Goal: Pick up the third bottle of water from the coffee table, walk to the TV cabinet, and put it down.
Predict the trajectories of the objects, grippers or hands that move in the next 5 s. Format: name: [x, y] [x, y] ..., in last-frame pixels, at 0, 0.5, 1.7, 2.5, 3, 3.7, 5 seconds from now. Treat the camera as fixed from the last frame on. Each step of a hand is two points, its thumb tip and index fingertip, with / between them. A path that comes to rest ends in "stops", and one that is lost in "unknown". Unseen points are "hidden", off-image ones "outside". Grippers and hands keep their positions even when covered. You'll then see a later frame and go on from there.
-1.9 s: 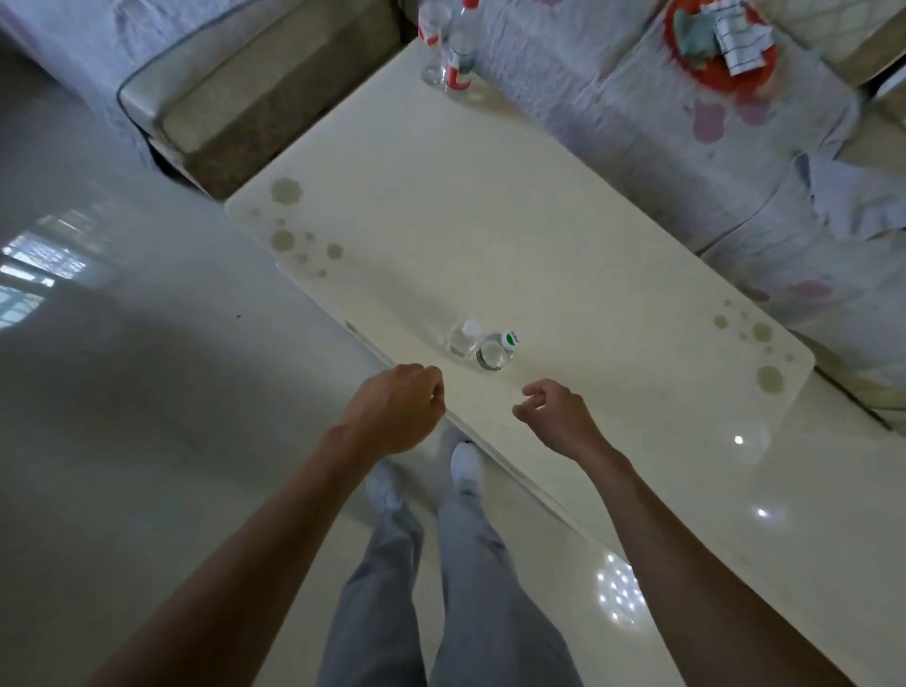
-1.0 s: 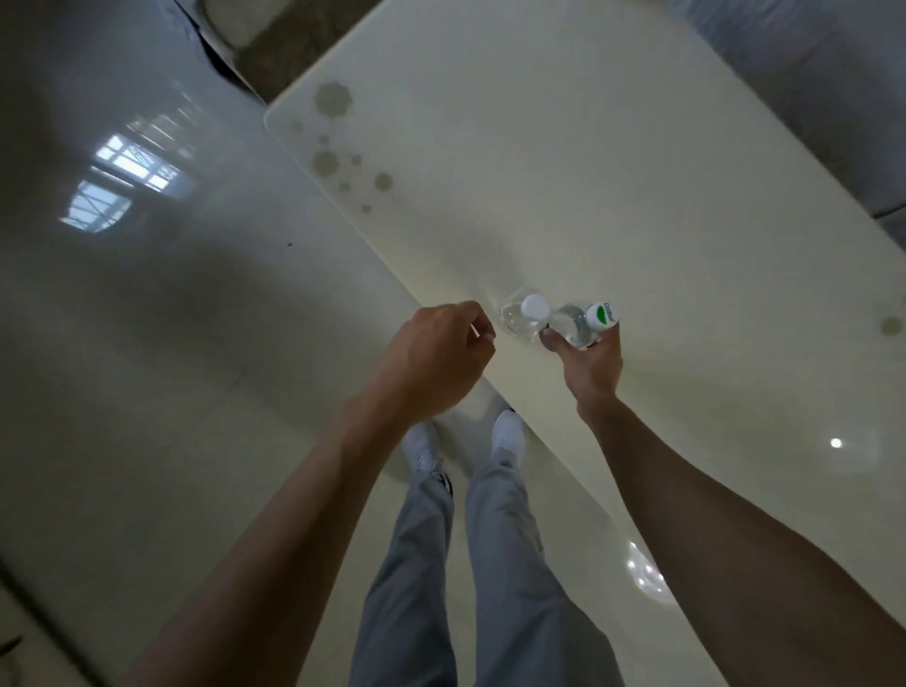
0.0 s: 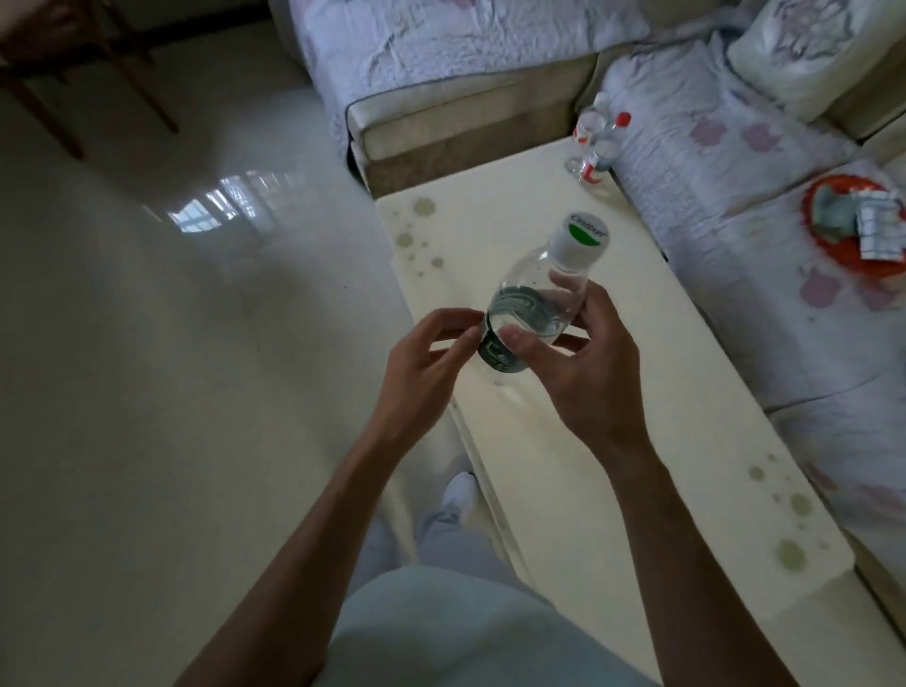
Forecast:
clear water bottle with green label and white-green cap: [535, 302] [182, 466] outside hidden hidden outside outside
left hand: [476, 329]/[481, 320] [135, 563]/[144, 523] outside outside unknown
right hand: [508, 329]/[550, 277] [97, 578]/[145, 445] unknown

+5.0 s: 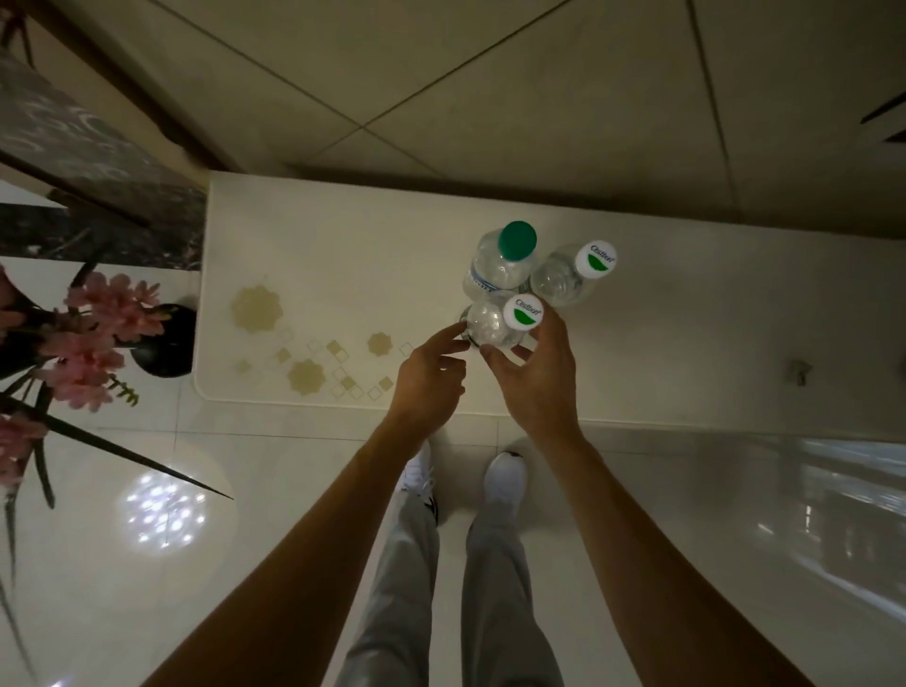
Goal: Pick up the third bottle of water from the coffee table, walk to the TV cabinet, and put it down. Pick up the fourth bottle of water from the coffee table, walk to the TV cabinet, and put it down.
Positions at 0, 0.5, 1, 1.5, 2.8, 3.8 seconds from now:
left hand: [452, 365]/[461, 322] [418, 406]/[447, 399] unknown
right hand: [479, 343]/[526, 296] [656, 373]/[657, 347] unknown

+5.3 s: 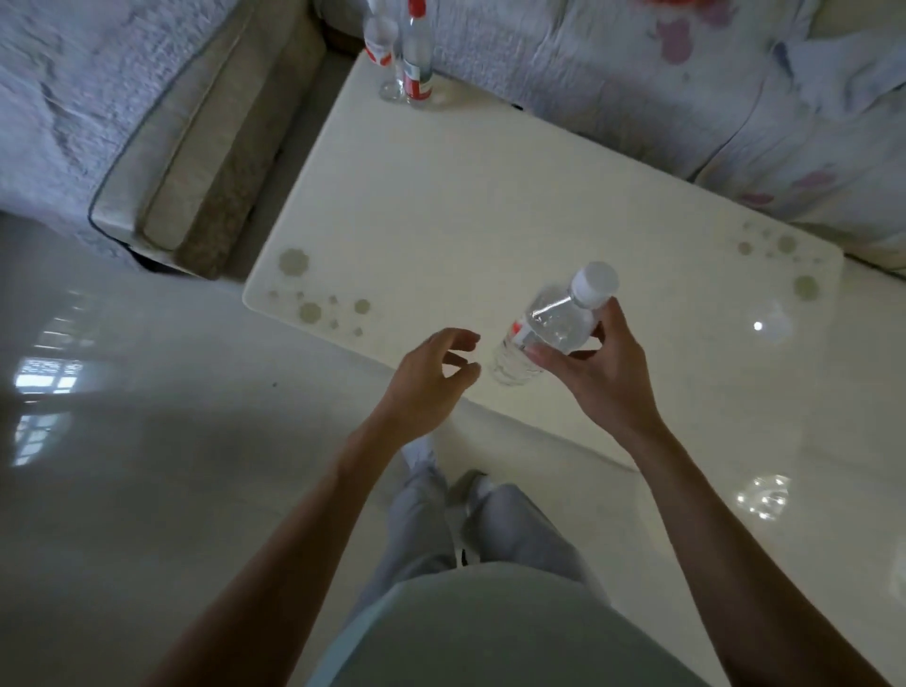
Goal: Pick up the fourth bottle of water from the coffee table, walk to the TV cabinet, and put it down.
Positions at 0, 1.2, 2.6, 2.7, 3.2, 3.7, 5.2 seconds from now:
clear water bottle with red label and white cap: [552, 326] outside hidden hidden outside outside outside
left hand: [476, 364]/[479, 340] outside outside outside outside outside outside
right hand: [528, 347]/[569, 302] outside unknown

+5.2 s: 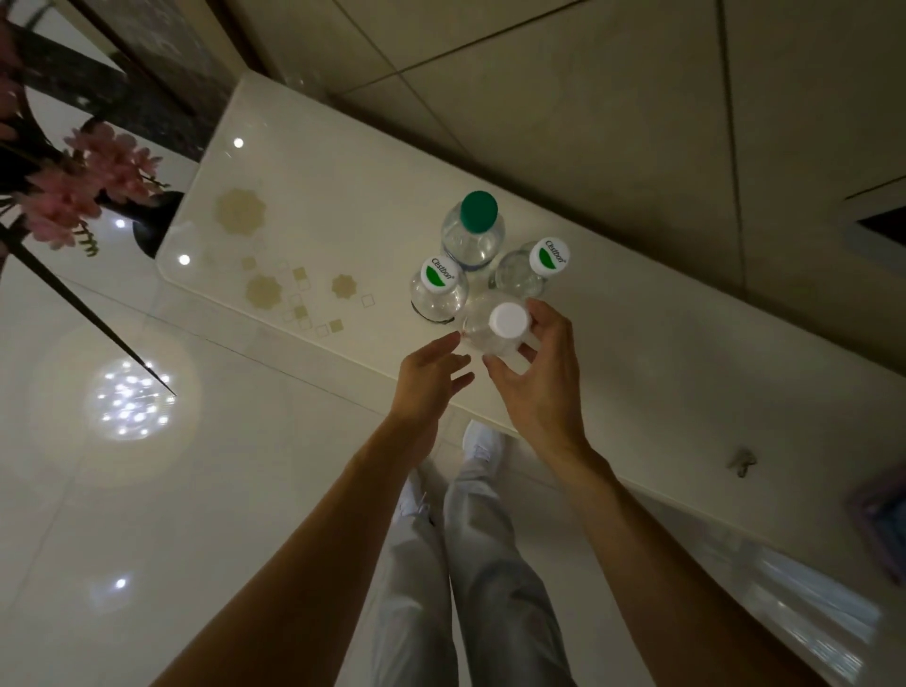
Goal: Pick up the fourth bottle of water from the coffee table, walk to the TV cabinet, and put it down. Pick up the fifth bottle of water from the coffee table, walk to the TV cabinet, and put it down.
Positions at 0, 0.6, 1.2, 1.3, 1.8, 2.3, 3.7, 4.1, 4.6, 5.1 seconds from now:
clear water bottle with red label and white cap: [491, 323] [481, 299] [471, 276] stops
left hand: [456, 367]/[457, 343] [661, 551]/[669, 516] unknown
right hand: [478, 355]/[526, 303] outside unknown

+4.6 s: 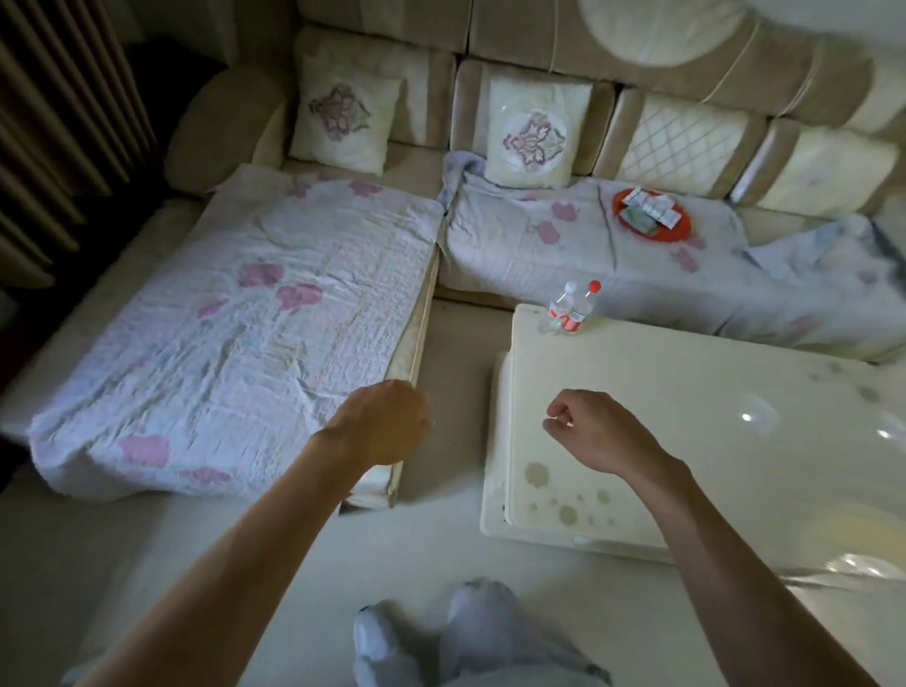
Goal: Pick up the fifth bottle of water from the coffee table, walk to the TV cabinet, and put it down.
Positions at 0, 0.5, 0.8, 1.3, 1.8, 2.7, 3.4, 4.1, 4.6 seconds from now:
clear water bottle with red label and white cap: [559, 309] [559, 309] [559, 309] [559, 309] [562, 309] [618, 287] [848, 647] outside outside
left hand: [431, 409]/[418, 408] [514, 289]/[500, 292] [552, 258]/[537, 263] [552, 242]/[547, 247] [542, 261]/[541, 266] [591, 268]/[599, 262] [794, 606]/[820, 595] outside outside
right hand: [548, 416]/[552, 410] [595, 312]/[598, 313] [613, 292]/[615, 296] [586, 283]/[593, 284] [548, 295]/[576, 306] [610, 265]/[638, 279] [857, 617]/outside outside outside

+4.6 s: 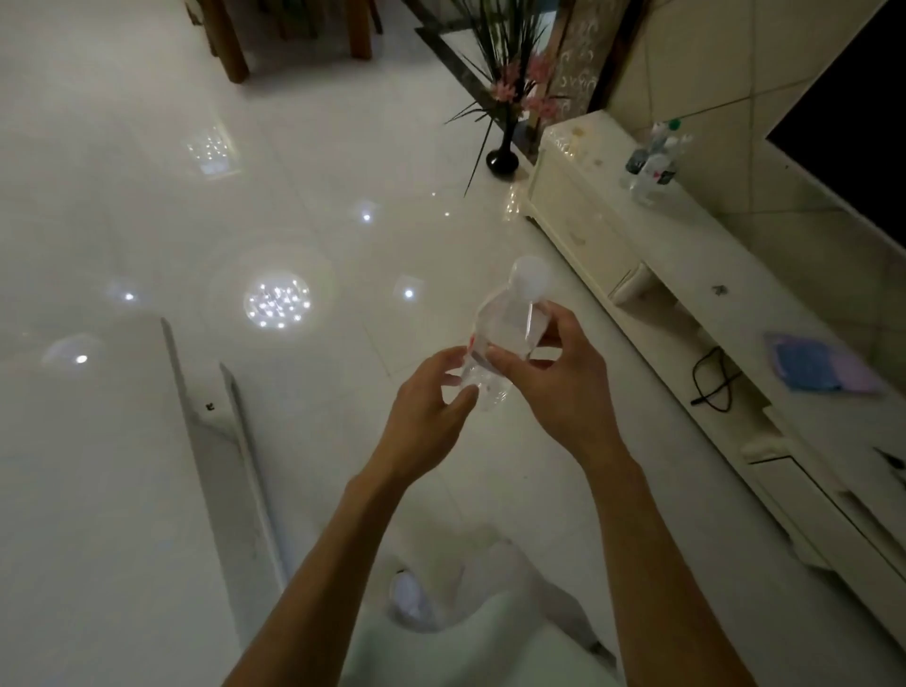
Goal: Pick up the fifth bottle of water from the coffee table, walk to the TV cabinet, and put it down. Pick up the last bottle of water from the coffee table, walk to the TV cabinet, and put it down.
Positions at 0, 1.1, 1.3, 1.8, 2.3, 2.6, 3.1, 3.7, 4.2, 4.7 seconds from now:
clear water bottle with red label and white cap: [504, 333] [703, 84] [713, 64] [747, 74] [730, 126] [709, 152] [690, 170] [690, 165] [690, 165] hidden
left hand: [475, 377]/[468, 344] [677, 111]/[671, 105] [687, 85]/[686, 83] [722, 88]/[722, 89] [716, 133]/[711, 134] [694, 165]/[688, 160] [681, 183]/[676, 174] [697, 153]/[697, 157] [792, 101]/[796, 113] [821, 204]/[821, 225]
right hand: [489, 348]/[530, 296] [701, 66]/[717, 74] [706, 52]/[728, 57] [742, 63]/[760, 74] [724, 119]/[740, 126] [700, 153]/[716, 155] [680, 173]/[697, 171] [716, 158]/[725, 155] [824, 132]/[832, 128] [783, 286]/[797, 284]

